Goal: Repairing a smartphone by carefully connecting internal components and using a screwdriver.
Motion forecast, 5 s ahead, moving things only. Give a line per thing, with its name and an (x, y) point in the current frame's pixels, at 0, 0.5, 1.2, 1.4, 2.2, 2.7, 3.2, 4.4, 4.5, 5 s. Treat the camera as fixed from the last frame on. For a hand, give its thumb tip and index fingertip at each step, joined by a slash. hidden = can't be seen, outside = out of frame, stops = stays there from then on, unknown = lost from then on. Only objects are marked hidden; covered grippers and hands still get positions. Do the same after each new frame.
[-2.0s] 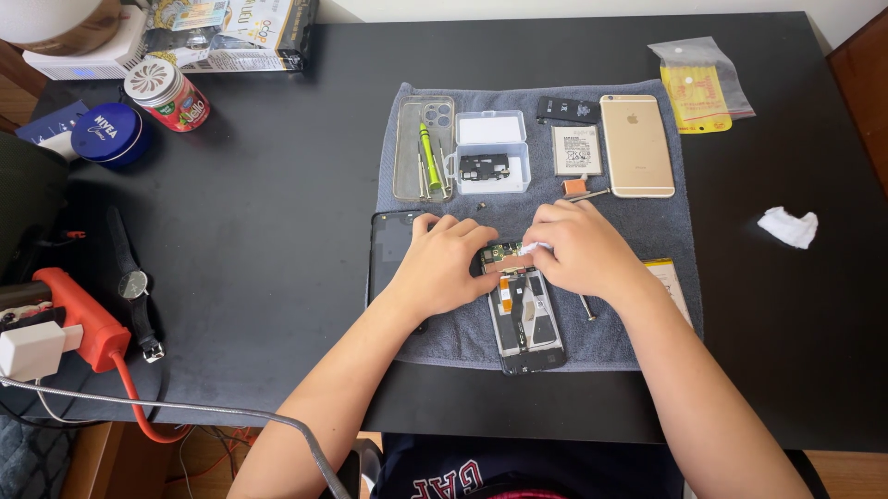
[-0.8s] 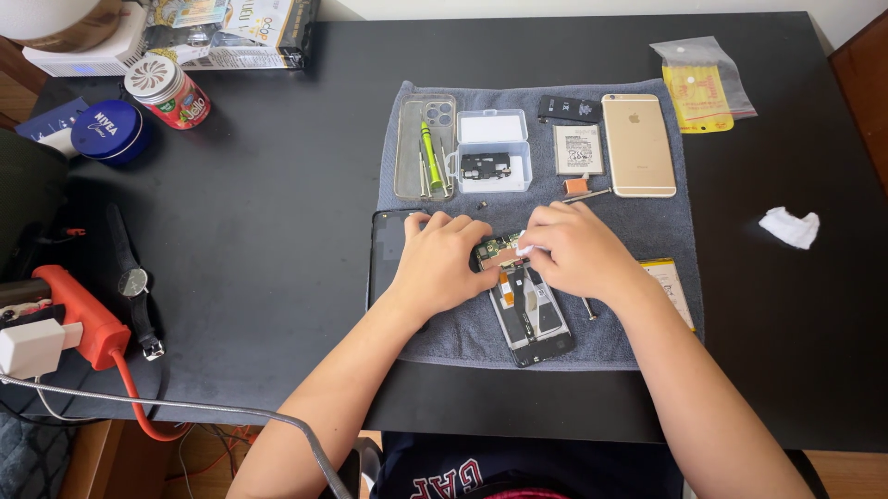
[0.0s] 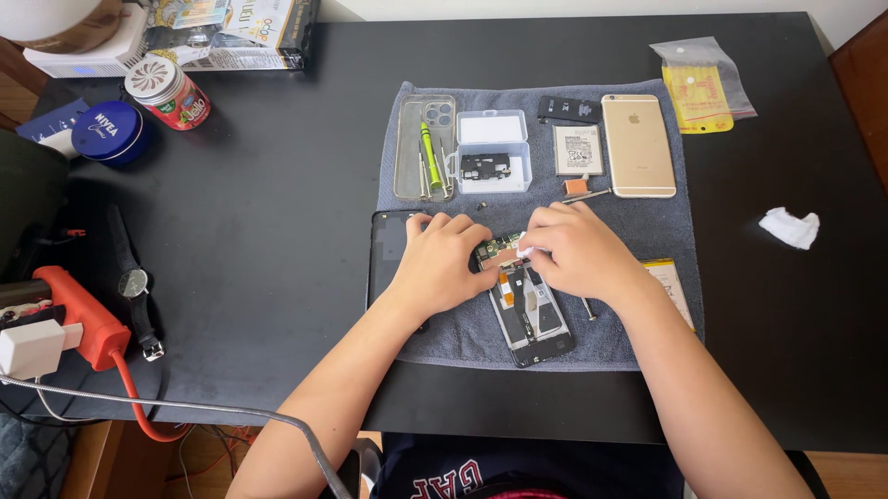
small folded white cleaning wipe: (524, 251) (524, 248) (524, 242) (525, 241) (519, 232) (520, 242) (527, 241) (537, 248) stops
right hand: (536, 250)/(531, 259) (533, 250)/(530, 258) (534, 245)/(532, 254) (534, 244)/(532, 253) (532, 237)/(523, 242) (531, 246)/(527, 253) (536, 244)/(533, 251) stops

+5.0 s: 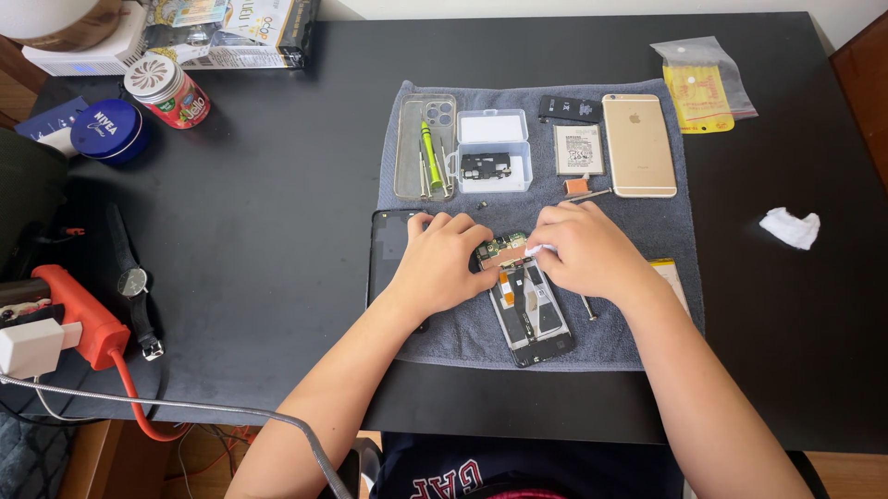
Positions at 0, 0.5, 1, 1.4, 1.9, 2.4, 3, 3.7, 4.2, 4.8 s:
small folded white cleaning wipe: (538, 249) (535, 248) (528, 250) (517, 251) (515, 249) (519, 247) (517, 243) (518, 251) stops
left hand: (497, 269)/(486, 244) (498, 269)/(487, 244) (496, 273)/(488, 243) (495, 272)/(489, 244) (494, 272)/(489, 244) (494, 272)/(489, 244) (495, 270)/(492, 241) (501, 274)/(504, 235) stops
right hand: (541, 252)/(536, 257) (540, 249)/(537, 256) (537, 250)/(533, 258) (531, 253)/(522, 263) stops

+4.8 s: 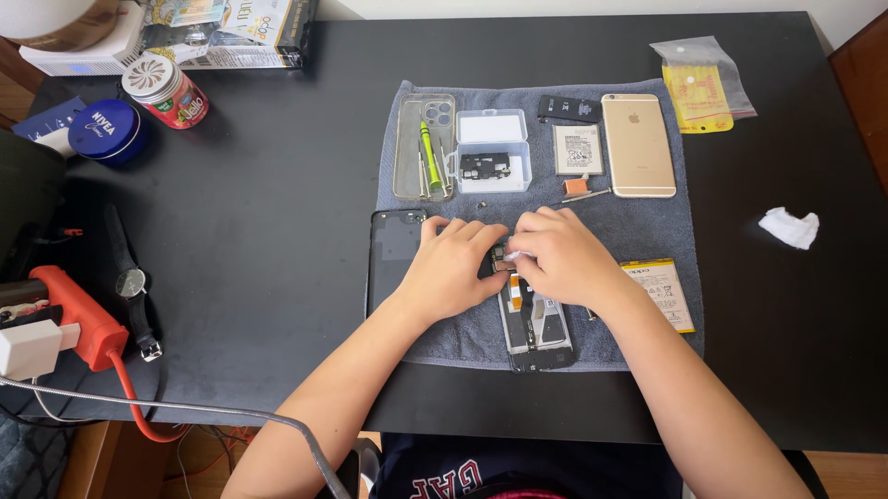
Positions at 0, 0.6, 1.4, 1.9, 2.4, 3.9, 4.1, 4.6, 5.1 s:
small folded white cleaning wipe: (515, 255) (516, 254) (511, 260) (508, 264) (509, 265) (549, 243) (549, 244) (571, 217) (580, 218)
left hand: (500, 272)/(503, 233) (502, 271)/(503, 234) (499, 283)/(504, 233) (485, 281)/(503, 228) (485, 277)/(502, 227) (495, 266)/(503, 230) (495, 267)/(503, 231) (496, 267)/(502, 230) (499, 274)/(502, 230)
right hand: (525, 255)/(519, 261) (526, 255)/(519, 259) (519, 258)/(510, 269) (515, 264)/(524, 275) (519, 263)/(527, 274) (550, 245)/(546, 250) (549, 246)/(548, 252) (571, 220)/(561, 221) (592, 231)/(592, 213)

